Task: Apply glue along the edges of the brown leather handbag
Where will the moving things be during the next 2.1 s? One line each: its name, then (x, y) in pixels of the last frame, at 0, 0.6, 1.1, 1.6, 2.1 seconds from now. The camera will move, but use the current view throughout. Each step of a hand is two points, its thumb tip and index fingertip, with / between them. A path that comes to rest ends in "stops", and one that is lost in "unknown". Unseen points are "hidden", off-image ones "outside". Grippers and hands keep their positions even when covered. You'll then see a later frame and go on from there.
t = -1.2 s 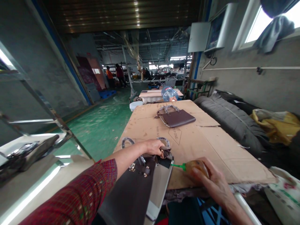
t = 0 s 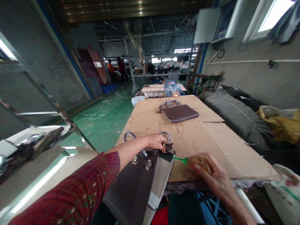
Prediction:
glue squeeze bottle with green nozzle: (198, 164) (196, 174) (197, 176) (197, 187) (195, 198)
right hand: (196, 164)/(195, 161) (195, 178)/(193, 172) (195, 180)/(195, 174) (194, 186)/(193, 180) (193, 201)/(191, 192)

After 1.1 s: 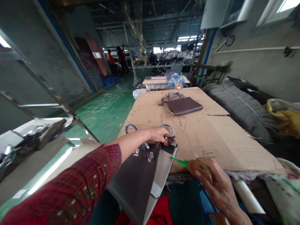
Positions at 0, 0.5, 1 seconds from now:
glue squeeze bottle with green nozzle: (199, 168) (199, 179) (196, 189)
right hand: (197, 172)/(197, 166) (196, 177)/(195, 172) (195, 192)/(193, 184)

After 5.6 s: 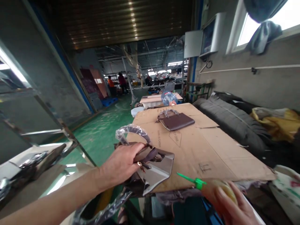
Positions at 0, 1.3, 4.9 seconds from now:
brown leather handbag with wrapped handles: (143, 167) (143, 189) (142, 194)
glue squeeze bottle with green nozzle: (216, 191) (201, 199) (199, 215)
left hand: (142, 161)/(145, 154) (140, 184)/(145, 180) (132, 221)/(138, 204)
right hand: (220, 189)/(215, 186) (200, 198)/(197, 193) (200, 223)/(196, 211)

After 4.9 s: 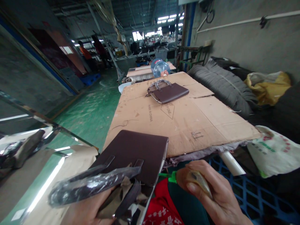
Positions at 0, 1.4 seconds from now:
left hand: (118, 201)/(126, 181) (130, 190)/(138, 170)

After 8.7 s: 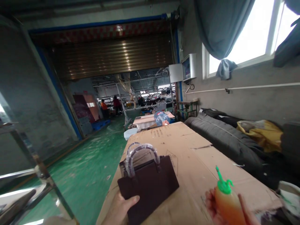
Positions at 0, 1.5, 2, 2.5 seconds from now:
brown leather handbag with wrapped handles: (149, 186) hidden hidden (138, 224)
glue squeeze bottle with green nozzle: hidden (193, 187) (176, 180) (171, 176)

